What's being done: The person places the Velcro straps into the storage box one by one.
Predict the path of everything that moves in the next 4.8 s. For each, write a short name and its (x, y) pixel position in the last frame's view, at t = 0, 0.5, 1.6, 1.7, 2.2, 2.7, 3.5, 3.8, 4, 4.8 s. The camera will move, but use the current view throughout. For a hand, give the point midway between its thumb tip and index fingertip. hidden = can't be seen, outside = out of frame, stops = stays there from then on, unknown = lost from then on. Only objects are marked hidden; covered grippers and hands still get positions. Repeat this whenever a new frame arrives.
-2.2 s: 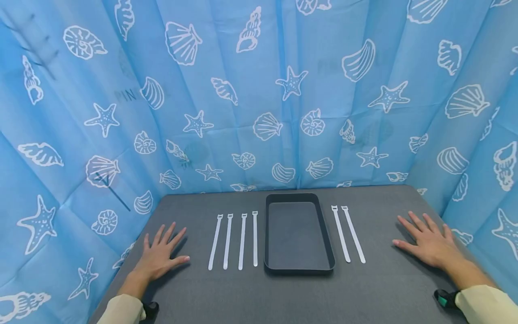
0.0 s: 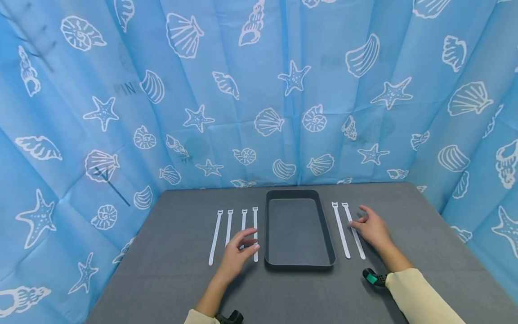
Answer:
white Velcro strap: (354, 230) (354, 230) (353, 231) (353, 231) (356, 229) (347, 215) (311, 212) (301, 217) (298, 221) (291, 227)
left hand: (262, 238) (273, 234) stops
right hand: (362, 215) (361, 217) (355, 221) (355, 223) (355, 217) (345, 196) (313, 195) (305, 201) (301, 204) (296, 217)

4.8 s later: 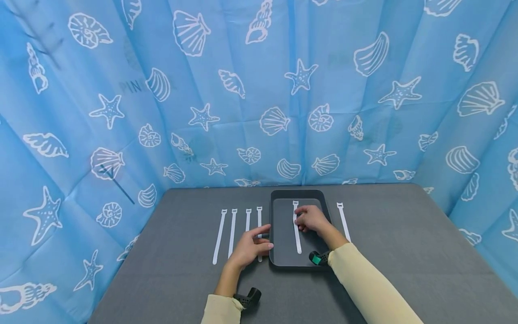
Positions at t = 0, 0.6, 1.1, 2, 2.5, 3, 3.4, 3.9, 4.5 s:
white Velcro strap: (296, 228) (292, 227) (284, 229) (276, 230) stops
white Velcro strap: (346, 229) (346, 229) (346, 229) (346, 229) (346, 229) (346, 229) (346, 229) (346, 229) (354, 238)
right hand: (300, 218) (296, 218) (288, 219) (281, 218) (289, 211) (308, 207) (329, 208) (345, 217) (352, 221)

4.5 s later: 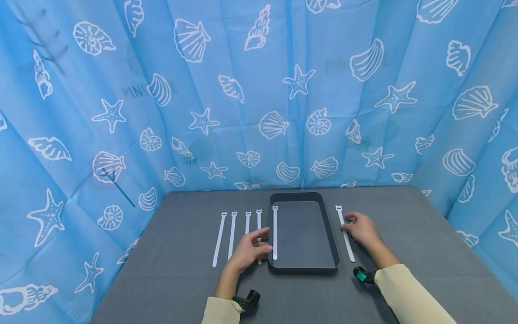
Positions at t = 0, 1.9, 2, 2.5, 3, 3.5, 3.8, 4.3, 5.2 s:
white Velcro strap: (346, 234) (344, 223) (343, 220) (338, 211) (317, 209) (301, 217) (293, 220) (291, 228) (285, 232)
right hand: (350, 223) (355, 209) (356, 207) (351, 195) (329, 192) (314, 197) (307, 202) (300, 210) (294, 220)

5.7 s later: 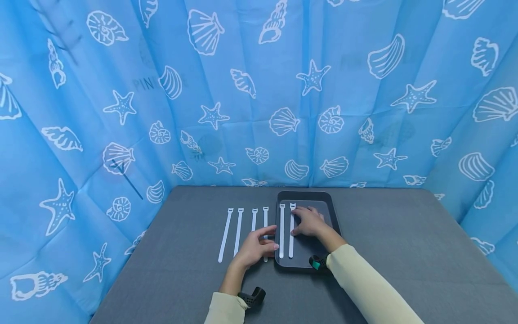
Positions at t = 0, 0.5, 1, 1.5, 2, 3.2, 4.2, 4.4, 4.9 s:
left hand: (283, 235) (283, 235) (283, 235) (283, 235) (283, 236) (283, 236) (277, 234) (269, 230) (246, 220)

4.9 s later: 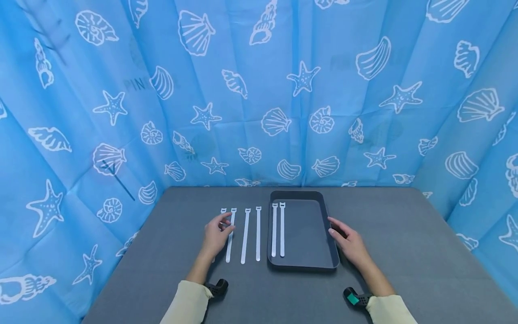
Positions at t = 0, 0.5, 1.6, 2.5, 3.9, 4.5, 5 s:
white Velcro strap: (223, 212) (223, 212) (222, 235) (225, 237) (292, 226) (315, 234) (325, 238)
left hand: (238, 220) (231, 224) (223, 226) (227, 223) (285, 211) (309, 217) (322, 223)

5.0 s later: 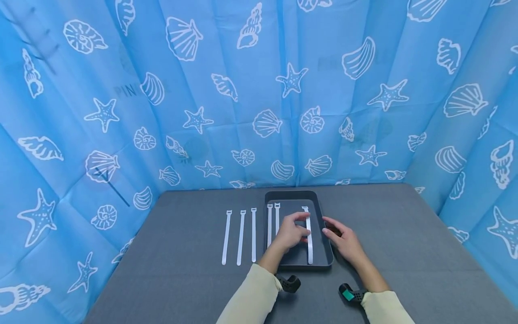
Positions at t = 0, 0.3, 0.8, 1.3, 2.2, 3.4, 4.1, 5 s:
left hand: (315, 221) (318, 224) (320, 228) (319, 233) (323, 242) (321, 228) (280, 217) (241, 224)

